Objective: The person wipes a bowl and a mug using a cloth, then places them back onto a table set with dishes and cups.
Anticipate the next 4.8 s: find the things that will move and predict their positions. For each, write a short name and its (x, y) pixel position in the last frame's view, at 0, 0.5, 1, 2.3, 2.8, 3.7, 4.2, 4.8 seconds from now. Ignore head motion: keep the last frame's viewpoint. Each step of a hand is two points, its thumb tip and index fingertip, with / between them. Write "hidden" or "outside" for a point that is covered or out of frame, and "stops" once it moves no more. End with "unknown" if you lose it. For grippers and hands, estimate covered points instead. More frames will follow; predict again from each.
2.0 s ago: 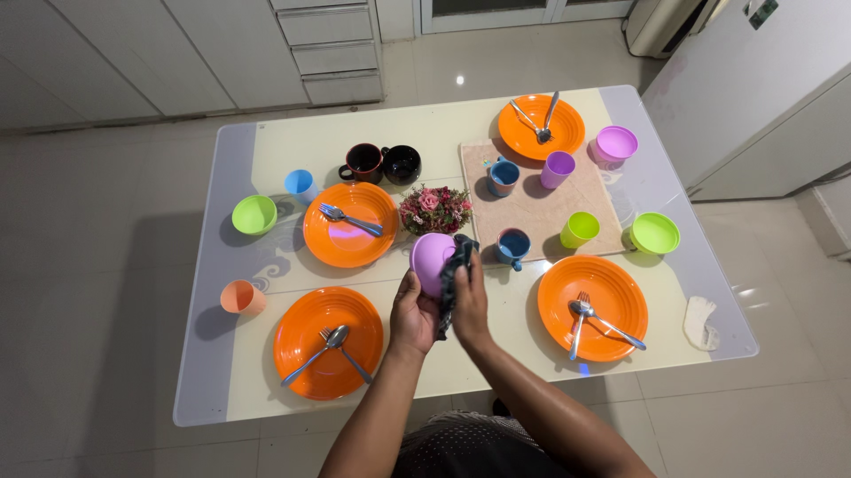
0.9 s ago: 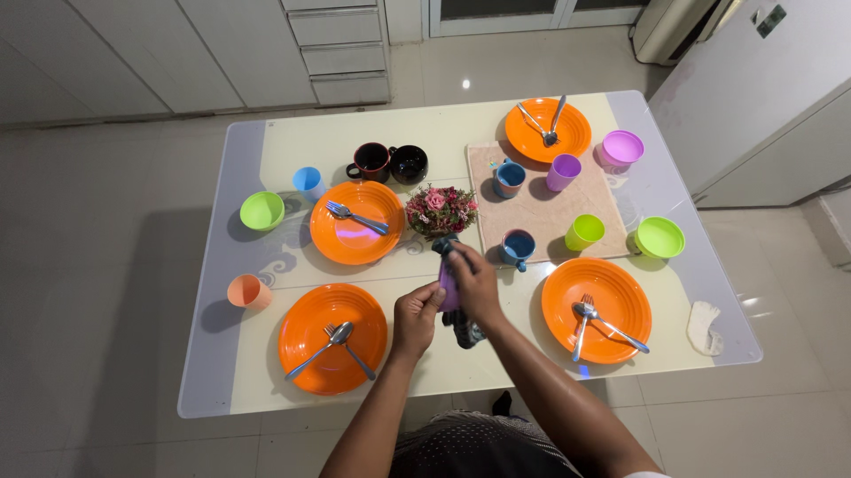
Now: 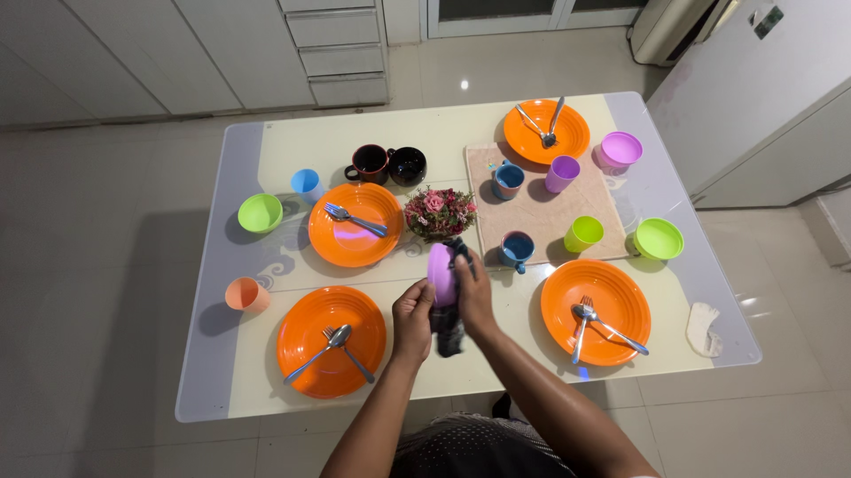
purple plastic bowl: (443, 274) (445, 277) (448, 281) (429, 280) (446, 301) (445, 281) (448, 299) (444, 258)
dark plaid cloth: (449, 319) (451, 268) (459, 325) (462, 313) (466, 287) (475, 308) (469, 286) (465, 276)
left hand: (430, 285)/(442, 278) (433, 291)/(443, 300) (422, 283)/(436, 279) (395, 267)/(407, 264) (436, 284)/(441, 283) (419, 266)/(429, 270) (438, 279)/(441, 279) (414, 264)/(431, 256)
right hand: (461, 258)/(454, 249) (428, 284)/(428, 269) (476, 248)/(463, 255) (461, 266)/(457, 262) (447, 278)/(450, 271) (469, 260)/(466, 255) (448, 273)/(451, 267) (469, 273)/(482, 244)

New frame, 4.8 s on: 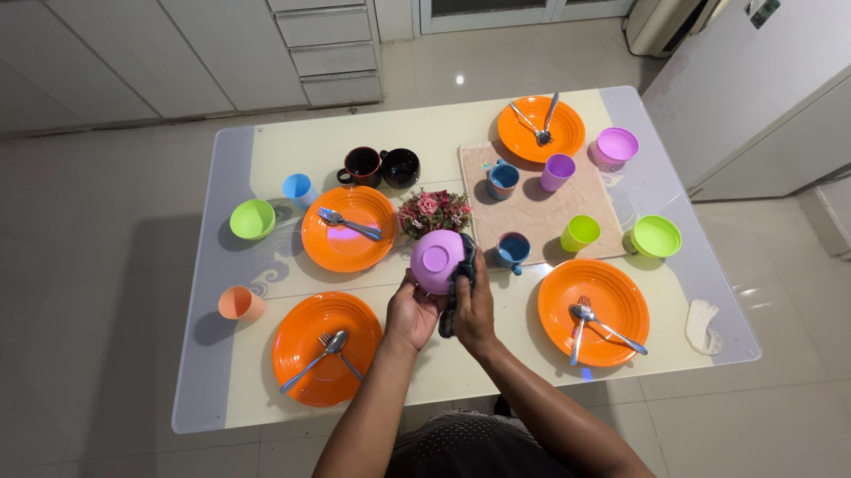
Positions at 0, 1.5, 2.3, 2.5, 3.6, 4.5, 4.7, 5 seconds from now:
purple plastic bowl: (437, 262) (442, 275) (425, 280) (437, 287) (439, 289) (433, 320) (441, 295) (433, 276)
dark plaid cloth: (459, 280) (468, 317) (453, 271) (459, 277) (461, 328) (435, 277) (453, 332) (452, 289)
left hand: (408, 268)/(425, 260) (418, 278)/(428, 279) (404, 285)/(420, 278) (408, 284)/(422, 278) (410, 281)/(421, 282) (431, 300)/(439, 300) (422, 292)/(433, 294) (411, 288)/(422, 280)
right hand: (462, 278)/(475, 248) (457, 248)/(451, 242) (436, 307)/(438, 278) (451, 283)/(452, 258) (454, 270)/(449, 256) (435, 293)/(430, 276) (466, 261)/(448, 270) (461, 281)/(463, 257)

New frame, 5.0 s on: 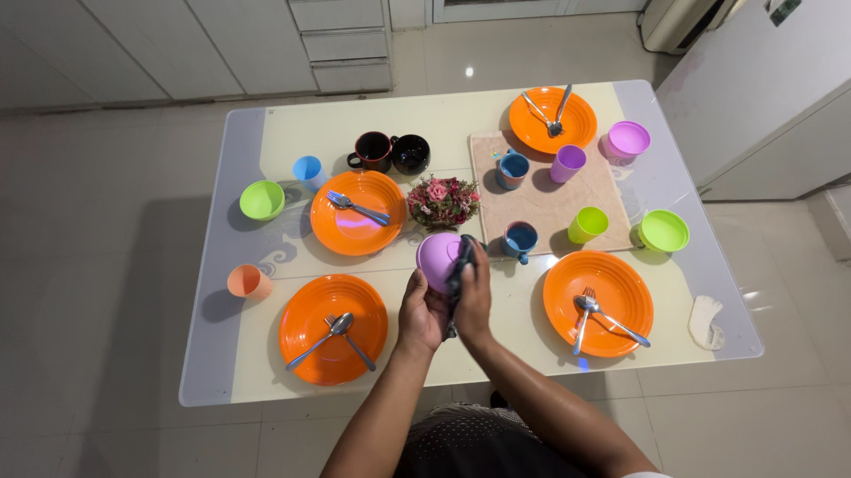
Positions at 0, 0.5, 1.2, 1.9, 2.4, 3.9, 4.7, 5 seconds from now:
purple plastic bowl: (440, 262) (451, 274) (424, 265) (409, 272) (390, 271) (402, 287) (414, 262) (422, 264)
dark plaid cloth: (459, 275) (463, 315) (438, 276) (410, 274) (412, 271) (407, 298) (415, 282) (418, 291)
left hand: (418, 273)/(429, 266) (439, 279)/(451, 283) (408, 268)/(432, 268) (379, 265)/(413, 260) (359, 265)/(393, 262) (378, 277)/(404, 274) (386, 257)/(404, 249) (394, 259)/(413, 253)
right hand: (469, 267)/(470, 244) (461, 246)/(453, 240) (426, 282)/(433, 270) (412, 304)/(408, 273) (398, 323)/(375, 293) (404, 304)/(416, 289) (410, 291)/(417, 271) (417, 296)/(407, 267)

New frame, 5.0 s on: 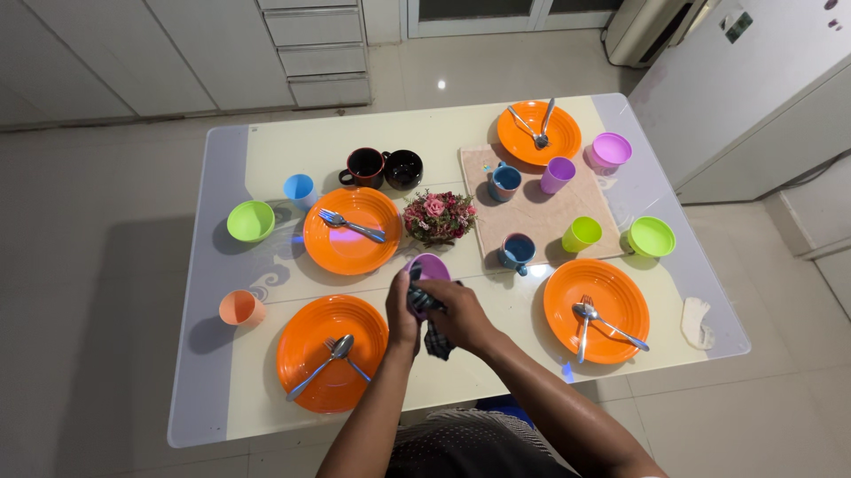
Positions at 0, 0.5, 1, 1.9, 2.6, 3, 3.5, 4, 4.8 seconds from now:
purple plastic bowl: (427, 279) (422, 282) (416, 290) (385, 304) (379, 313) (393, 291) (420, 294) (406, 305) (410, 321)
dark plaid cloth: (428, 307) (432, 312) (419, 295) (395, 331) (390, 307) (384, 312) (414, 312) (436, 296) (463, 310)
left hand: (399, 275)/(417, 268) (398, 278)/(410, 266) (389, 283)/(407, 272) (363, 289)/(386, 282) (352, 294)/(376, 286) (362, 276)/(388, 278) (392, 288)/(413, 288) (374, 289)/(406, 284) (377, 310)/(401, 312)
right hand: (427, 312)/(416, 283) (426, 308)/(427, 291) (424, 309)/(418, 282) (394, 311)/(374, 289) (395, 317)/(394, 294) (384, 330)/(376, 303) (415, 322)/(403, 295) (447, 296)/(444, 275) (451, 304)/(457, 289)

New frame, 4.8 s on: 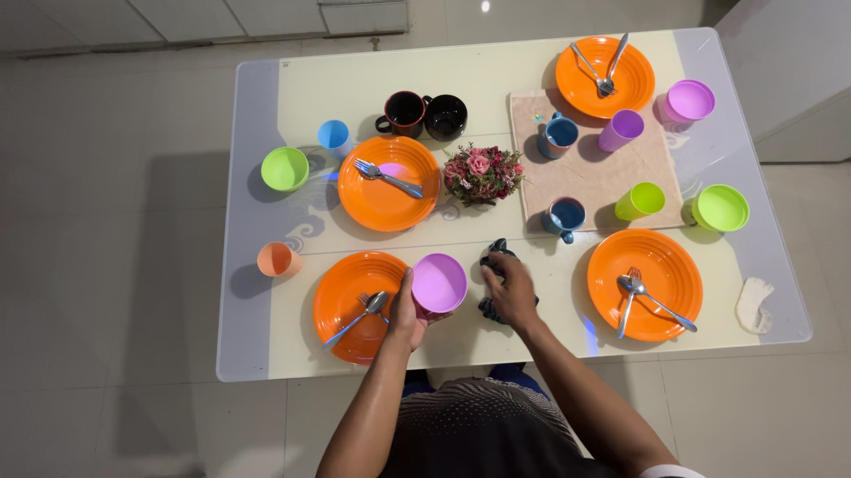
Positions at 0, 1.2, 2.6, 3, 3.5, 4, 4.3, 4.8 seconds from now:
purple plastic bowl: (439, 283) (441, 245) stops
dark plaid cloth: (495, 275) (510, 276) (510, 276) (496, 286) (462, 306) (329, 320) (275, 334) (248, 332)
left hand: (406, 270)/(430, 272) (389, 271)/(388, 264) (376, 292)/(378, 283) (403, 306)/(404, 297) (415, 314)/(408, 288) (295, 314)/(295, 283) (230, 325)/(233, 301) (179, 330)/(188, 302)
right hand: (484, 269)/(491, 254) (459, 252)/(462, 239) (465, 292)/(470, 275) (500, 301)/(516, 292) (459, 319)/(465, 317) (330, 354)/(352, 326) (283, 366)/(291, 361) (265, 358)/(267, 364)

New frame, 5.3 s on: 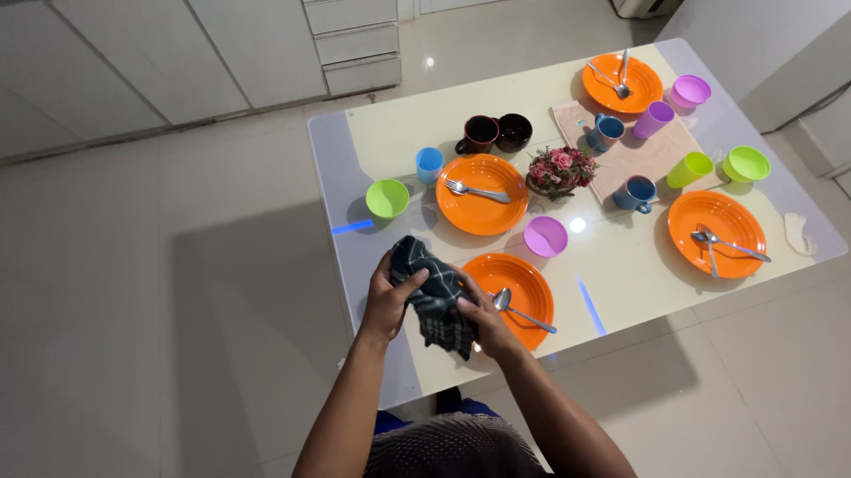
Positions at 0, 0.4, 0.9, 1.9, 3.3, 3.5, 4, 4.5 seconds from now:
dark plaid cloth: (436, 295) (392, 274) (349, 257) (343, 201) (388, 201) (386, 187) (380, 176) (372, 170)
green plastic bowl: (387, 198) (387, 198) (387, 198) (387, 198) (377, 177) (372, 175) (365, 171) (365, 171)
light blue plastic cup: (429, 163) (429, 163) (429, 163) (429, 163) (429, 163) (429, 163) (404, 157) (389, 149)
left hand: (425, 273)/(415, 246) (384, 260)/(388, 230) (317, 238)/(324, 224) (351, 187)/(356, 187) (371, 163)/(379, 163) (368, 161)/(376, 161) (371, 150)/(379, 145) (385, 137)/(394, 137)
right hand: (461, 304)/(447, 272) (422, 263)/(417, 256) (396, 256)/(392, 246) (338, 201)/(365, 190) (404, 203)/(418, 197) (412, 169)/(414, 189) (402, 157)/(407, 169) (389, 149)/(392, 164)

